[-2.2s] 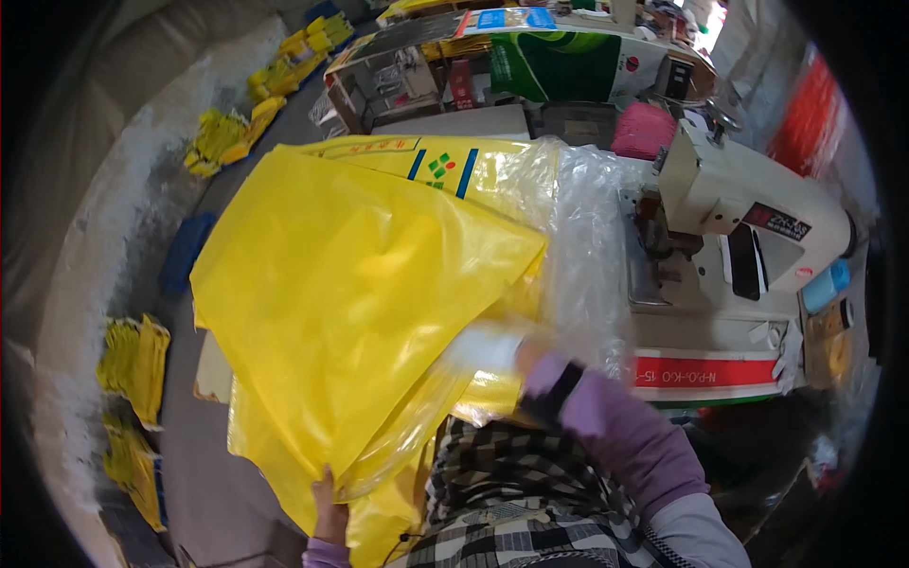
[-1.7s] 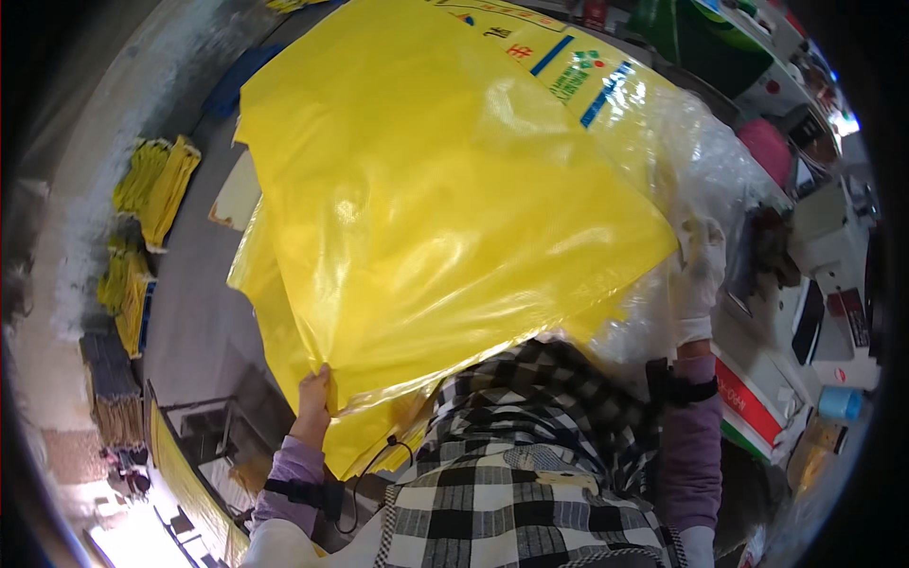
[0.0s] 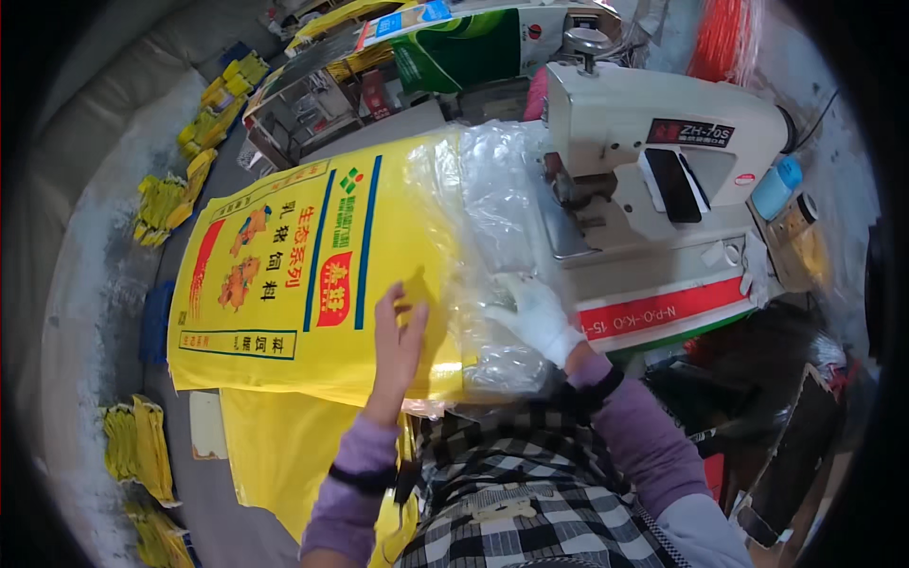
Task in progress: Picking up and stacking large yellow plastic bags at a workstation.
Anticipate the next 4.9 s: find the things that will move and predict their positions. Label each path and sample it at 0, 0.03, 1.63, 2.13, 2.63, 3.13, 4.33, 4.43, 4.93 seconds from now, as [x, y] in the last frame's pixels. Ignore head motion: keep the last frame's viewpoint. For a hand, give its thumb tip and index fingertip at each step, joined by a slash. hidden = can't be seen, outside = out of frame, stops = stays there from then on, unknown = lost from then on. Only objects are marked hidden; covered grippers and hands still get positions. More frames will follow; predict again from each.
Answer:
large yellow plastic bag with clear liner: [320, 270] [313, 272] [327, 321] [323, 313] [318, 325] [292, 325] [434, 267] [424, 271] [430, 267]
left hand: [409, 320]/[395, 303] [425, 287]/[407, 276] [328, 513]/[328, 506] [297, 486]/[294, 489] [300, 525]/[306, 506] [208, 190]/[210, 187] [566, 313]/[584, 295] [516, 336]/[539, 314] [555, 445]/[570, 414]
right hand: [483, 311]/[489, 271] [490, 315]/[496, 276] [482, 224]/[478, 223] [516, 240]/[518, 220] [504, 234]/[503, 227] [453, 392]/[443, 371] [595, 437]/[585, 413] [601, 441]/[599, 409] [607, 443]/[605, 409]

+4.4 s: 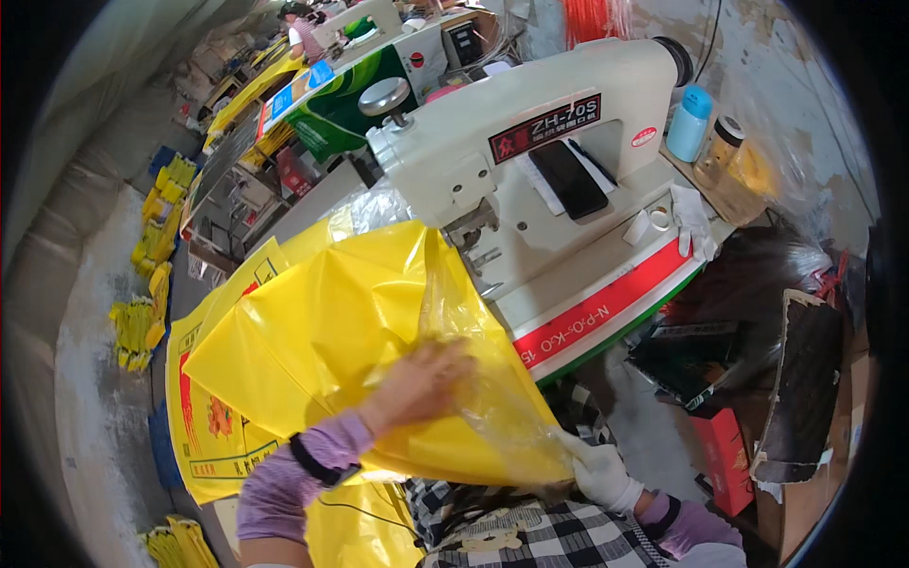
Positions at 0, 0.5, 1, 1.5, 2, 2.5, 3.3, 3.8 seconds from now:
large yellow plastic bag with clear liner: [362, 348] [359, 347] [331, 246] [320, 335] [353, 368] [374, 384] [367, 333] [377, 352]
left hand: [452, 387]/[466, 361] [512, 479]/[524, 444] [363, 288]/[369, 280] [365, 474]/[367, 462] [456, 474]/[461, 464] [512, 513]/[510, 501] [443, 488]/[434, 487] [394, 439]/[399, 427]
right hand: [568, 458]/[554, 430] [576, 457]/[563, 427] [489, 302]/[479, 277] [498, 327]/[485, 310] [487, 395]/[466, 382] [552, 481]/[544, 450] [489, 330]/[479, 292] [535, 450]/[523, 397]

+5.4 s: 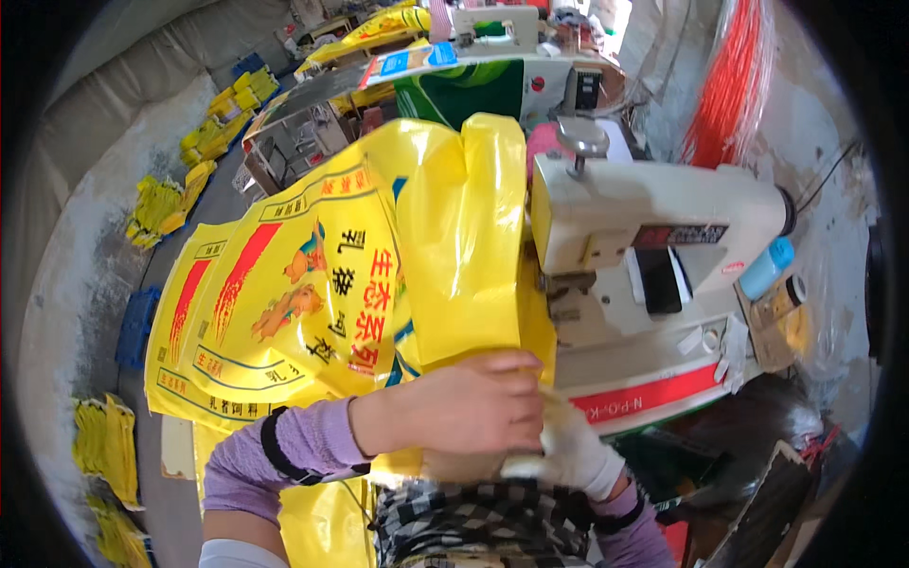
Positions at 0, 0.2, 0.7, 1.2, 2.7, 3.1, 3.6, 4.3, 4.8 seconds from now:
large yellow plastic bag with clear liner: [376, 277] [418, 260] [398, 226] [420, 351] [366, 371] [361, 373] [357, 391] [386, 317] [358, 307]
left hand: [508, 426]/[523, 421] [365, 191]/[368, 138] [211, 146]/[210, 124] [512, 489]/[554, 409] [508, 371]/[522, 358] [532, 371]/[530, 373] [537, 371]/[542, 340] [246, 399]/[233, 358] [299, 434]/[286, 383]
right hand: [508, 454]/[504, 414] [502, 463]/[496, 437] [489, 430]/[491, 400] [482, 520]/[483, 515] [531, 391]/[527, 384] [537, 511]/[520, 499] [510, 530]/[506, 515] [511, 450]/[518, 431] [428, 412]/[455, 408]

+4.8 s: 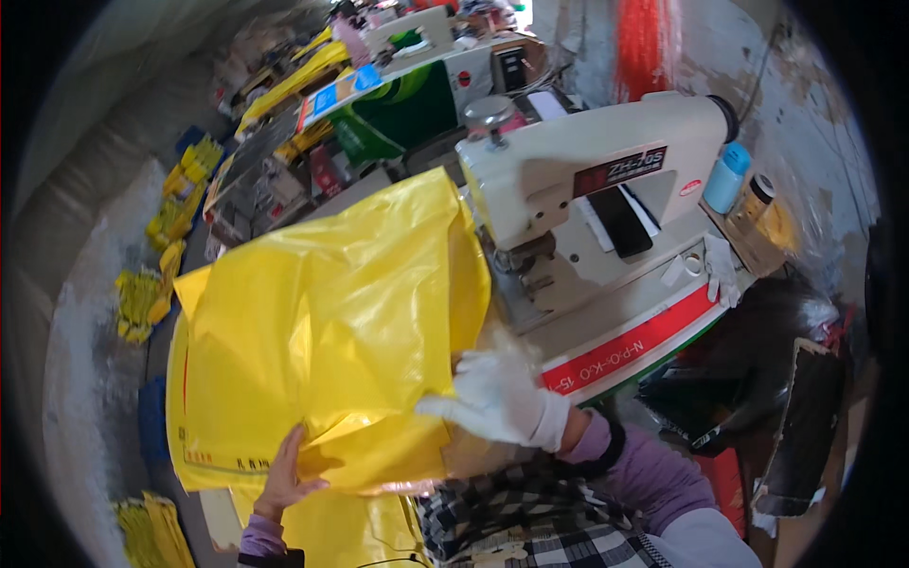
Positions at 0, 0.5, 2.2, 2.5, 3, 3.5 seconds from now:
large yellow plastic bag with clear liner: [334, 334] [307, 420] [335, 564] [301, 557] stops
large yellow plastic bag with clear liner: [213, 461] [213, 461] [213, 461] [296, 391] [270, 422] [277, 394]
left hand: [323, 472]/[297, 427] [213, 532]/[216, 520] outside [402, 397]/[382, 384] [411, 361]/[402, 348] [366, 385]/[375, 405]
right hand: [422, 411]/[449, 402] [451, 546]/[422, 525] [415, 529]/[409, 517] [460, 384]/[453, 356] [430, 395]/[430, 382] [401, 437]/[386, 420]

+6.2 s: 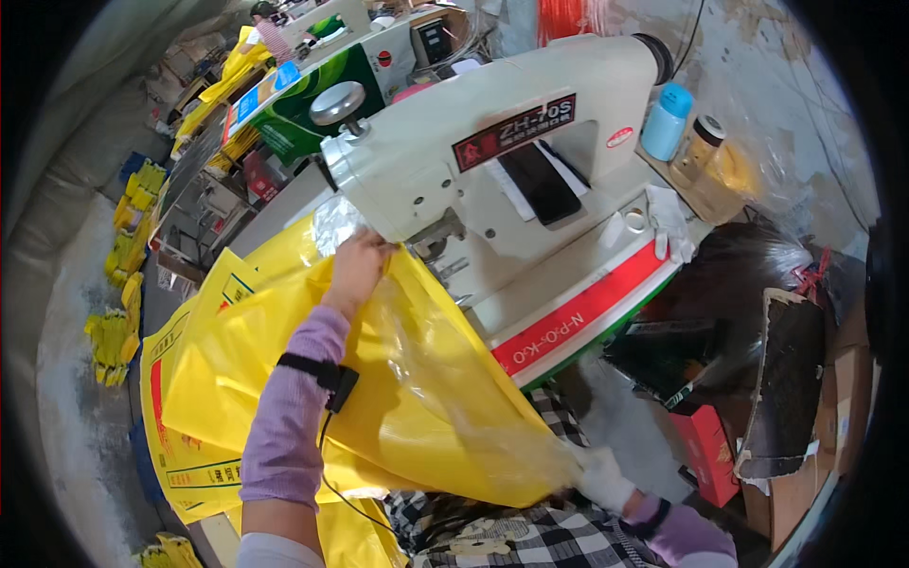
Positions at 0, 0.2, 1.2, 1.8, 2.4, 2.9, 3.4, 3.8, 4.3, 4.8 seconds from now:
large yellow plastic bag with clear liner: [362, 383] [347, 331] [340, 356] [357, 372] [342, 350] [318, 343] [323, 347] [339, 355] [346, 345] [321, 287]
left hand: [392, 257]/[398, 248] [436, 399]/[448, 361] [436, 464]/[453, 451] [478, 506]/[488, 493] [470, 511]/[485, 492] [438, 473]/[430, 426] [432, 464]/[440, 453] [461, 476]/[469, 466] [474, 443]/[461, 410] [354, 343]/[353, 343]
right hand: [559, 466]/[552, 444] [513, 429]/[504, 395] [456, 449]/[461, 406] [497, 467]/[499, 420] [457, 329]/[449, 286] [455, 360]/[459, 331] [437, 337]/[442, 311] [497, 455]/[486, 441] [504, 445]/[495, 399] [470, 312]/[459, 286]

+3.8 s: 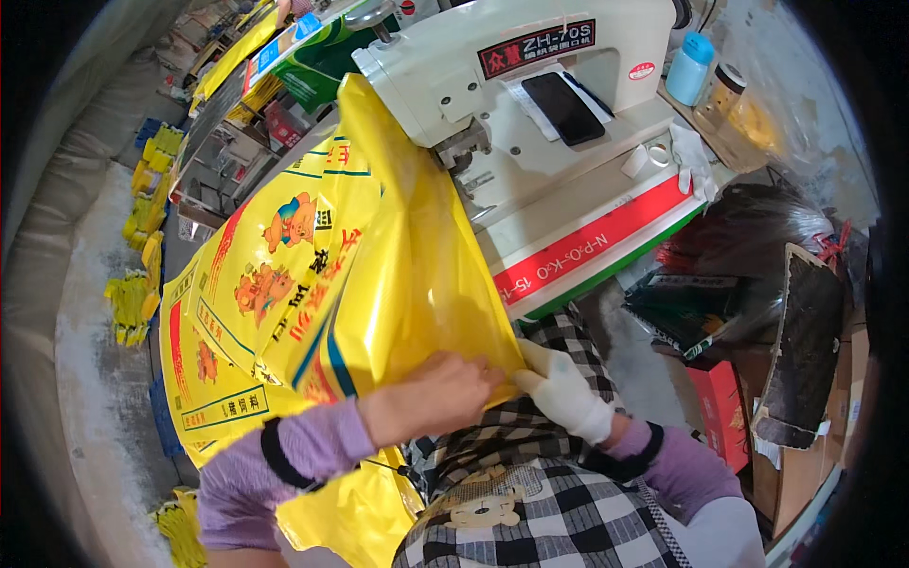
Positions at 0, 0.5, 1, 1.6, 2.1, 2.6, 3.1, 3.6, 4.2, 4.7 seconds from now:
large yellow plastic bag with clear liner: [355, 270] [362, 258] [336, 196] [346, 228] [310, 197] [333, 317] [313, 315] [284, 328] [316, 317] [318, 309]
left hand: [478, 396]/[487, 385] [493, 357]/[480, 323] [372, 244]/[371, 244] [289, 113]/[296, 59] [124, 229]/[119, 216] [259, 355]/[249, 315] [396, 263]/[378, 229] [428, 307]/[438, 298] [431, 300]/[429, 294] [411, 304]/[410, 299]
right hand: [516, 374]/[504, 361] [523, 365]/[515, 314] [491, 225]/[479, 200] [523, 412]/[510, 378] [512, 350]/[510, 328] [492, 451]/[474, 438] [484, 378]/[490, 350] [475, 333]/[458, 330] [465, 322]/[472, 274] [450, 319]/[467, 303]

